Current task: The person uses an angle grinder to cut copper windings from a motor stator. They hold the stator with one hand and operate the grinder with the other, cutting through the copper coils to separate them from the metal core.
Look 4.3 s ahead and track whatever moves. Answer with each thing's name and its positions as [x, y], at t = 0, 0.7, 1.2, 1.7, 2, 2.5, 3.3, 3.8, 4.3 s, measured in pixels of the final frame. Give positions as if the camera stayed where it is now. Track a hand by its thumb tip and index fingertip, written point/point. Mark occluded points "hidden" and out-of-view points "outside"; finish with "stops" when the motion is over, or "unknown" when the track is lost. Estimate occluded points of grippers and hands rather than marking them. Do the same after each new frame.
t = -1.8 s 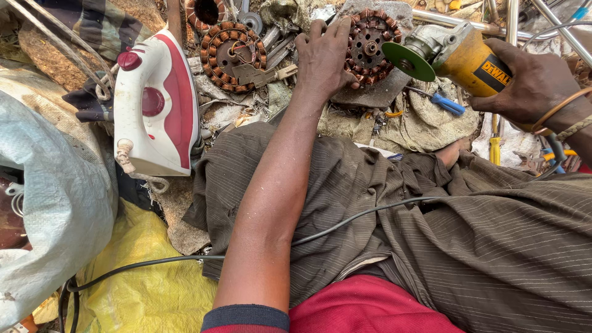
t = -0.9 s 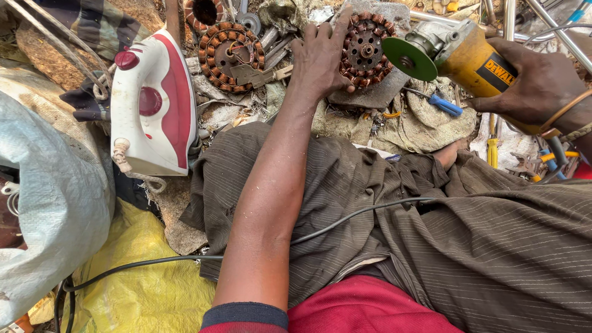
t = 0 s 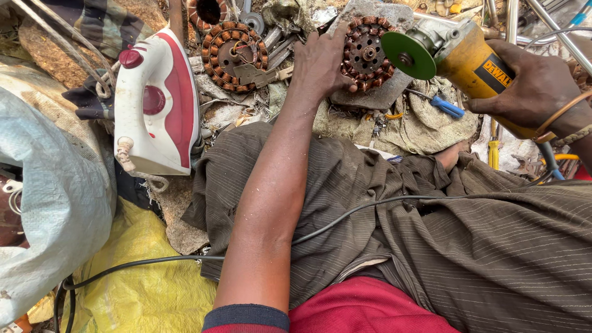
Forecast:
yellow DeWalt angle grinder with green disc: [465, 60] [462, 63] [459, 64] [459, 61] [456, 61] [467, 58] [461, 58] [458, 57] [479, 53]
left hand: [351, 88]/[340, 27] [355, 87]/[337, 19] [344, 76]/[344, 20] [354, 84]/[340, 21] [351, 81]/[342, 23] [359, 76]/[335, 31] [358, 69]/[348, 24] [357, 67]/[347, 28] [355, 58]/[342, 41]
right hand: [473, 109]/[495, 45] [469, 110]/[491, 53] [471, 111]/[490, 52] [465, 109]/[482, 46] [464, 109]/[485, 48] [466, 106]/[496, 55] [467, 105]/[491, 49] [467, 107]/[482, 43] [482, 104]/[515, 41]

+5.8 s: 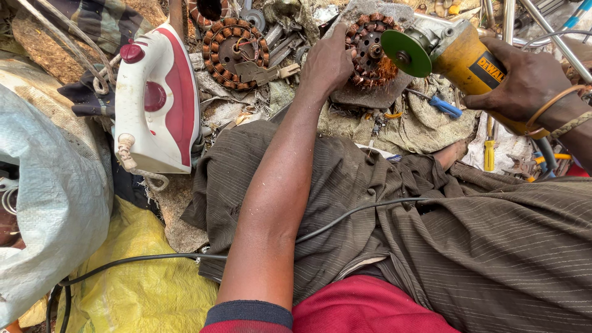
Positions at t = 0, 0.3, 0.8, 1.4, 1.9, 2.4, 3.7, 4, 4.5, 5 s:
yellow DeWalt angle grinder with green disc: [460, 57] [461, 54] [474, 59] [462, 61] [461, 62] [478, 57] [461, 57] [462, 58] [477, 55] [464, 55]
left hand: [354, 53]/[342, 29] [355, 54]/[343, 32] [341, 48]/[336, 43] [349, 47]/[340, 42] [348, 47]/[339, 46] [345, 63]/[342, 68] [343, 53]/[339, 42] [342, 52]/[339, 42] [347, 60]/[336, 60] [353, 52]/[339, 44]
right hand: [464, 106]/[485, 41] [465, 103]/[486, 45] [477, 108]/[506, 55] [465, 107]/[492, 52] [464, 110]/[492, 57] [479, 107]/[510, 55] [468, 106]/[493, 49] [468, 107]/[493, 52] [484, 106]/[515, 53] [474, 106]/[495, 42]

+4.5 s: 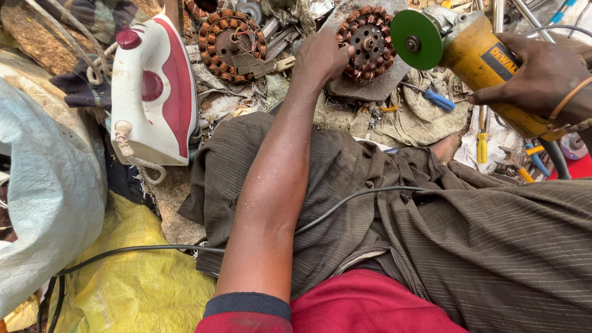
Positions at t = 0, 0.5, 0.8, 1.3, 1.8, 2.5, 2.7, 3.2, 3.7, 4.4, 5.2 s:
yellow DeWalt angle grinder with green disc: [472, 51] [460, 51] [456, 51] [457, 60] [475, 50] [457, 56] [454, 51] [454, 47] [485, 48] [467, 54] [461, 55]
left hand: [344, 55]/[333, 55] [350, 47]/[337, 39] [350, 48]/[336, 37] [345, 48]/[337, 42] [340, 62]/[340, 63] [352, 51]/[337, 36] [354, 49]/[337, 37] [355, 49]/[338, 40] [340, 56]/[335, 40] [353, 48]/[342, 31] [356, 48]/[346, 27]
right hand: [479, 101]/[508, 49] [469, 101]/[490, 38] [464, 102]/[484, 43] [461, 106]/[488, 57] [478, 103]/[506, 51] [464, 105]/[484, 52] [464, 100]/[479, 44] [465, 97]/[477, 40] [488, 100]/[512, 37] [474, 105]/[499, 47] [470, 102]/[492, 40]

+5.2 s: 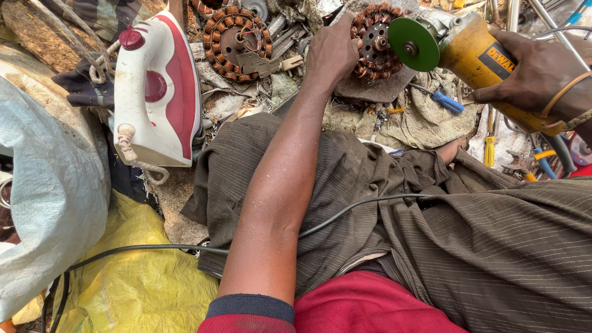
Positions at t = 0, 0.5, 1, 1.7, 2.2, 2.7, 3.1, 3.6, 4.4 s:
yellow DeWalt angle grinder with green disc: [470, 51] [491, 49] [473, 49] [470, 55] [479, 57] [475, 51] [470, 52] [469, 50] [475, 51]
left hand: [361, 42]/[351, 21] [353, 46]/[338, 35] [365, 41]/[344, 25] [364, 40]/[343, 28] [362, 42]/[344, 34] [360, 40]/[344, 25] [361, 36]/[346, 31] [359, 34]/[347, 31] [342, 47]/[341, 42]
right hand: [477, 100]/[502, 36] [492, 105]/[522, 52] [479, 100]/[503, 40] [473, 103]/[499, 46] [486, 107]/[512, 48] [480, 103]/[505, 43] [475, 104]/[497, 46] [475, 100]/[492, 44] [477, 105]/[504, 44]

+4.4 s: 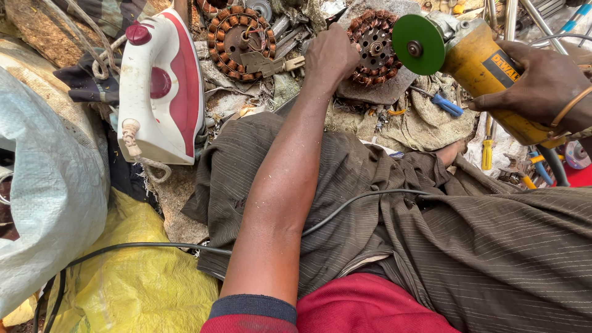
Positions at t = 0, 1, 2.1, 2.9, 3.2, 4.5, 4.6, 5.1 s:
yellow DeWalt angle grinder with green disc: [474, 57] [466, 63] [465, 66] [461, 70] [462, 70] [462, 67] [462, 67] [460, 72]
left hand: [343, 51]/[342, 47] [362, 45]/[344, 42] [346, 61]/[345, 63] [346, 61]/[346, 64] [347, 60]/[345, 65] [352, 49]/[335, 45] [351, 48]/[333, 41] [349, 50]/[333, 47]
right hand: [476, 110]/[502, 51] [469, 110]/[496, 59] [469, 113]/[497, 60] [460, 113]/[493, 63] [466, 116]/[496, 63] [465, 112]/[495, 59] [465, 112]/[495, 61] [465, 119]/[490, 66]

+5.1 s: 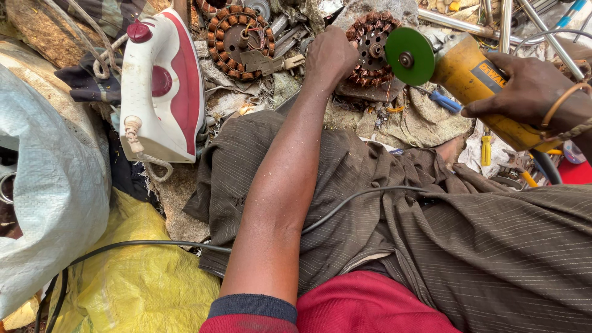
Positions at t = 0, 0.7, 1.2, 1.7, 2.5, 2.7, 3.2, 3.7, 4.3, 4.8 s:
yellow DeWalt angle grinder with green disc: [463, 68] [469, 65] [463, 67] [462, 72] [468, 60] [467, 63] [466, 68] [467, 65] [518, 56] [520, 51]
round motor stator with copper windings: [375, 49] [376, 45] [375, 47] [376, 48] [377, 41] [378, 43] [378, 43] [380, 39] [378, 33] [237, 26]
left hand: [352, 46]/[336, 42] [348, 49]/[340, 32] [350, 48]/[337, 30] [346, 50]/[334, 28] [362, 59]/[346, 51] [363, 60]/[338, 43] [350, 58]/[350, 60] [347, 59]/[346, 54] [354, 40]/[345, 45] [261, 18]/[236, 5]
right hand: [468, 116]/[493, 62] [472, 114]/[500, 58] [464, 112]/[493, 60] [468, 118]/[496, 66] [469, 110]/[493, 55] [469, 110]/[496, 60] [464, 111]/[492, 64] [466, 111]/[494, 64] [508, 96]/[518, 75] [500, 80]/[508, 66]

